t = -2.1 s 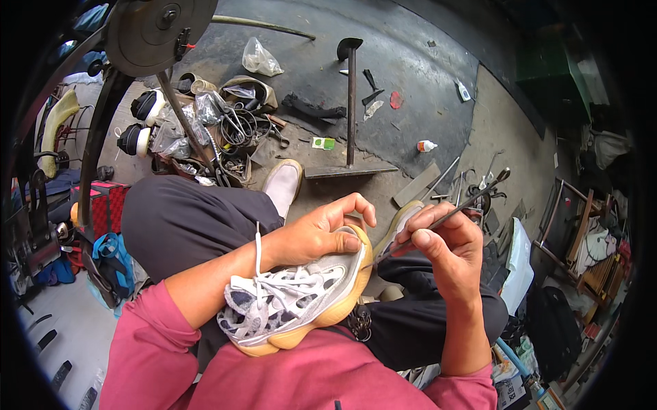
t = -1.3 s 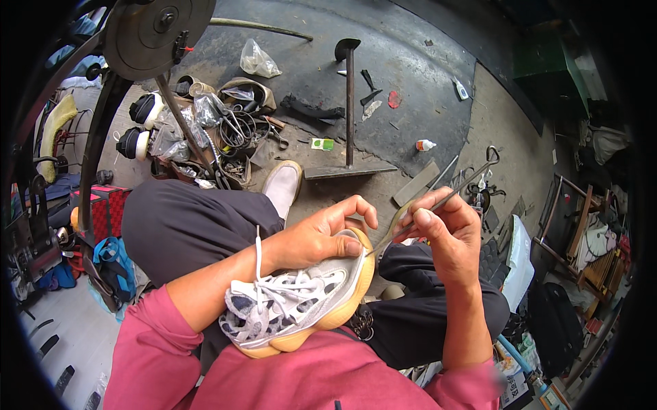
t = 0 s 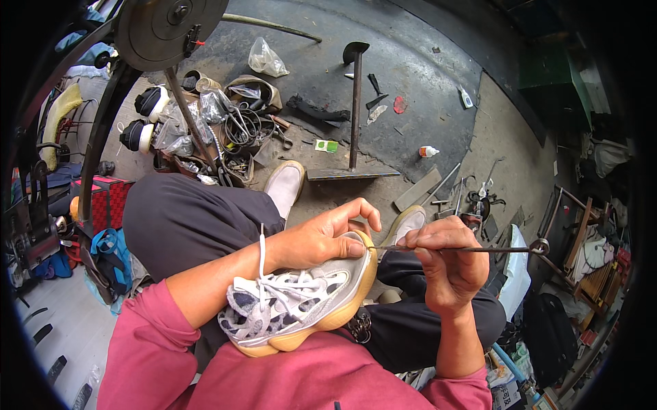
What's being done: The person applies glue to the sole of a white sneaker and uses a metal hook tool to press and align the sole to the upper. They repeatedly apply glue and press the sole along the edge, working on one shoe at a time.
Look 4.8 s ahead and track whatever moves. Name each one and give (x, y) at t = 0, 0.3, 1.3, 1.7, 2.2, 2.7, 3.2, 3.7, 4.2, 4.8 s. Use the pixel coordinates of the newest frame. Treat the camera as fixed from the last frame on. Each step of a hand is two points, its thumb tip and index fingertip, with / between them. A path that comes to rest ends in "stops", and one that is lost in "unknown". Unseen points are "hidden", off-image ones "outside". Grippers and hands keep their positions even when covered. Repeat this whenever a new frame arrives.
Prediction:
metal hook tool with loop handle: (459, 249) (460, 254) (463, 261) (455, 260) (458, 258) (458, 261) (458, 246) (457, 251) (457, 255) (455, 277)
right hand: (411, 247)/(422, 242) (410, 249)/(420, 244) (410, 253)/(422, 248) (405, 250)/(416, 246) (409, 252)/(420, 248) (408, 252)/(418, 248) (417, 247)/(424, 240) (413, 246)/(422, 242) (407, 250)/(421, 245) (403, 275)/(414, 271)

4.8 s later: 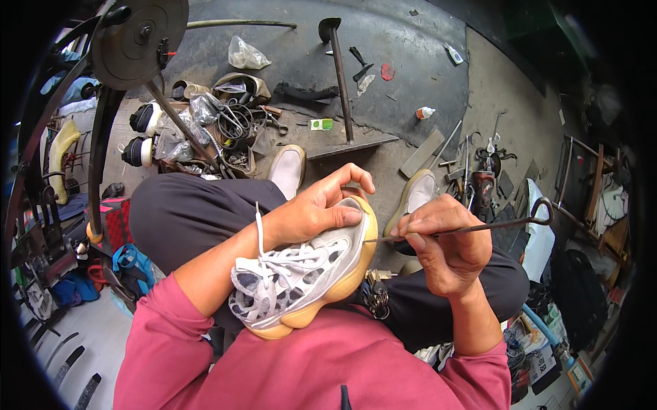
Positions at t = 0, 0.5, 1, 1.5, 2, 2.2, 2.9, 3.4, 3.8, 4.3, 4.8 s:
white sneaker with yellow sole: (307, 270) (308, 270) (306, 271) (300, 265) (301, 268) (302, 267) (294, 266) (307, 254) (327, 251) (334, 239) (339, 242)
metal hook tool with loop handle: (460, 230) (481, 208) (408, 170) (408, 171) (391, 161) (383, 157) (359, 144) stops
left hand: (366, 219)/(371, 192) (369, 218)/(382, 195) (362, 246)/(377, 212) (357, 236)/(362, 206) (360, 236)/(374, 205) (358, 232)/(376, 206) (353, 233)/(363, 205) (352, 195)/(357, 170) (357, 188)/(355, 171) (360, 175)/(364, 166) (363, 178)/(357, 161)
right hand: (405, 234)/(414, 227) (437, 213)/(439, 211) (393, 183)/(401, 196) (401, 182)/(404, 194) (398, 184)/(400, 195) (389, 165)/(389, 176) (365, 141)/(371, 144) (390, 185)/(398, 170) (350, 212)/(375, 185) (367, 187)/(377, 178) (375, 186)/(384, 183)

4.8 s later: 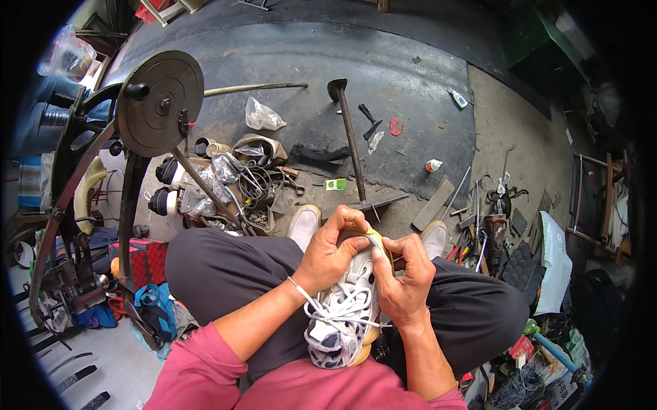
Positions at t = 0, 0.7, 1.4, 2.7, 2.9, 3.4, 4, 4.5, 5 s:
white sneaker with yellow sole: (346, 300) (345, 302) (347, 303) (348, 304) (350, 304) (364, 303) (385, 284) (388, 282) (382, 285)
left hand: (369, 242)/(363, 228) (360, 239)/(361, 231) (365, 233)/(363, 229) (369, 233)/(373, 223) (371, 232)/(374, 223) (388, 228)/(387, 218) (405, 220)/(401, 212) stops
right hand: (380, 250)/(388, 246) (371, 253)/(390, 242) (376, 245)/(389, 241) (383, 243)/(392, 244) (384, 242)/(393, 243) (397, 236)/(404, 242) (412, 221)/(422, 229) (412, 217)/(422, 225) (409, 223)/(420, 229)

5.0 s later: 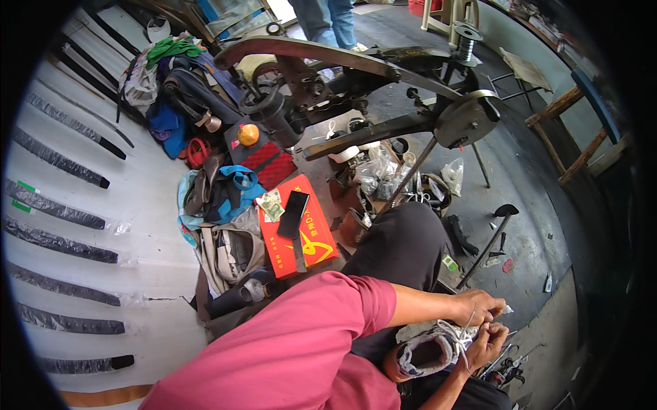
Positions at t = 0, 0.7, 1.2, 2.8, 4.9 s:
white sneaker with yellow sole: (435, 348) (429, 345) (425, 344) (426, 337) (422, 337)
left hand: (488, 320)/(493, 313) (484, 318)/(488, 311) (480, 315)/(484, 311) (476, 311)/(479, 307) (475, 307)/(479, 305)

